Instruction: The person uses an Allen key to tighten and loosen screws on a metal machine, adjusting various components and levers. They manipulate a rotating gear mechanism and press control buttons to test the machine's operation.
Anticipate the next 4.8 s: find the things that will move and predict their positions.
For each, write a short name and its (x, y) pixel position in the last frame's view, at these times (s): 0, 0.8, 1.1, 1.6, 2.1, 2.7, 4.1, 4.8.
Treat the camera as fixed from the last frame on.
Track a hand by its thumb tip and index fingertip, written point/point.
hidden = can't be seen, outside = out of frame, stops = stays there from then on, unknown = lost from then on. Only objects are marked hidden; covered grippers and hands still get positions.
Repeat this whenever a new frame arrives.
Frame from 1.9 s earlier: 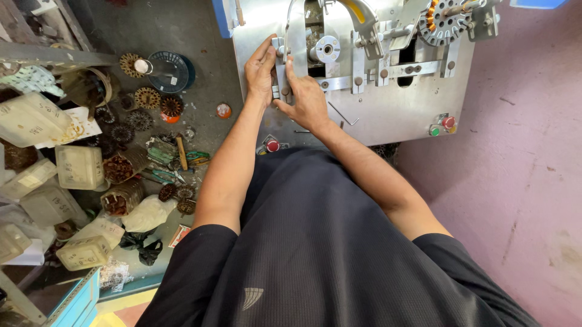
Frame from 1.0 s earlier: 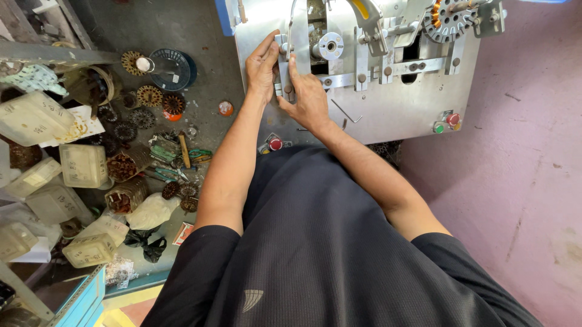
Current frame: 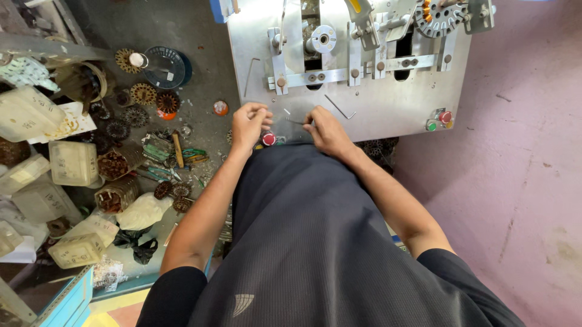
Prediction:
dark Allen key: (299, 123) (241, 109) (243, 109) (242, 107) (234, 106) (238, 103) (273, 100) (265, 96)
left hand: (263, 108)/(266, 106) (249, 95)/(255, 94) (266, 90)/(269, 87) (265, 91)/(267, 86) (265, 92)/(268, 87) (263, 92)/(260, 83) (264, 90)/(268, 90) (263, 90)/(267, 89)
right hand: (306, 127)/(310, 123) (258, 117)/(246, 105) (259, 114)/(248, 103) (255, 113)/(244, 101) (235, 116)/(226, 105) (254, 113)/(254, 107) (277, 102)/(277, 99) (262, 102)/(262, 97)

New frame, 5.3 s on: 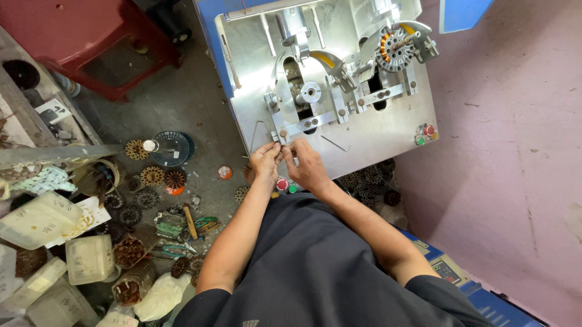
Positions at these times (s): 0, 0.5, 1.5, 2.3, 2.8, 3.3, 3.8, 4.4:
dark Allen key: (276, 152) (298, 149) (289, 141) (295, 148) (295, 153) (286, 162) (276, 155) (293, 149)
left hand: (278, 144)/(279, 143) (296, 146)/(284, 145) (297, 140)/(278, 144) (281, 149)/(284, 153) stops
right hand: (287, 151)/(290, 148) (308, 135)/(306, 134) (291, 115)/(296, 117) (315, 148)/(305, 142) (300, 157)/(301, 152) (292, 164)/(291, 159) (295, 156)/(294, 153) (302, 147)/(307, 147)

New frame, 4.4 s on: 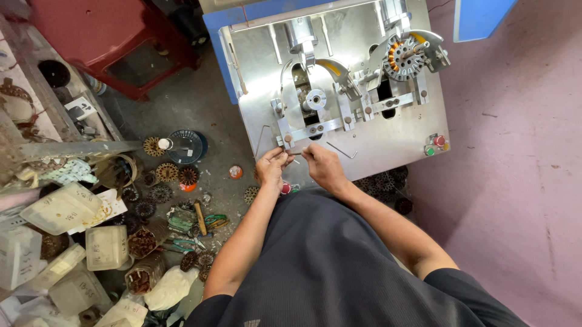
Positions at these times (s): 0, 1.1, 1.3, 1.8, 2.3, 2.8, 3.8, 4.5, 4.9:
dark Allen key: (295, 154) (284, 153) (283, 154) (285, 150) (280, 152) (284, 173) (302, 163) stops
left hand: (285, 153)/(283, 148) (289, 154)/(284, 153) (288, 152)/(282, 151) (290, 151)/(280, 152) (277, 150)/(278, 149) (269, 162)/(269, 163) (362, 142)/(358, 141) (337, 159)/(332, 159) (341, 162)/(335, 162)
right hand: (303, 153)/(308, 153) (295, 158)/(295, 152) (296, 156)/(295, 158) (297, 152)/(303, 151) (295, 152)/(297, 151) (311, 166)/(311, 157) (381, 92)/(401, 51) (420, 98)/(428, 106) (428, 125)/(431, 129)

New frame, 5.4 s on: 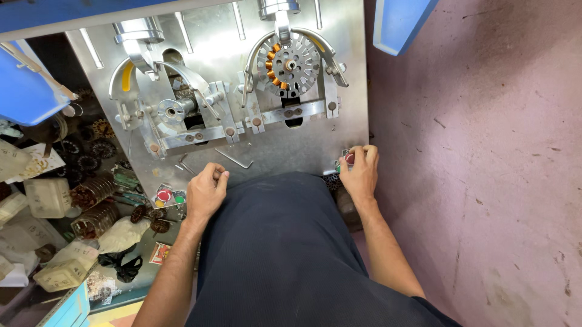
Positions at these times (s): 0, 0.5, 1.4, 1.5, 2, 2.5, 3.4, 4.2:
left hand: (226, 173)/(221, 172) (226, 172)/(221, 172) (227, 170)/(222, 170) (227, 169)/(222, 169) (227, 168)/(222, 168) (228, 169)/(222, 169) (230, 170)/(225, 170) (186, 173)/(174, 174)
right hand: (342, 157)/(351, 154) (344, 169)/(358, 155) (344, 168)/(357, 153) (343, 167)/(356, 152) (344, 171)/(354, 159) (345, 155)/(353, 142) (345, 142)/(348, 152) (289, 176)/(287, 166)

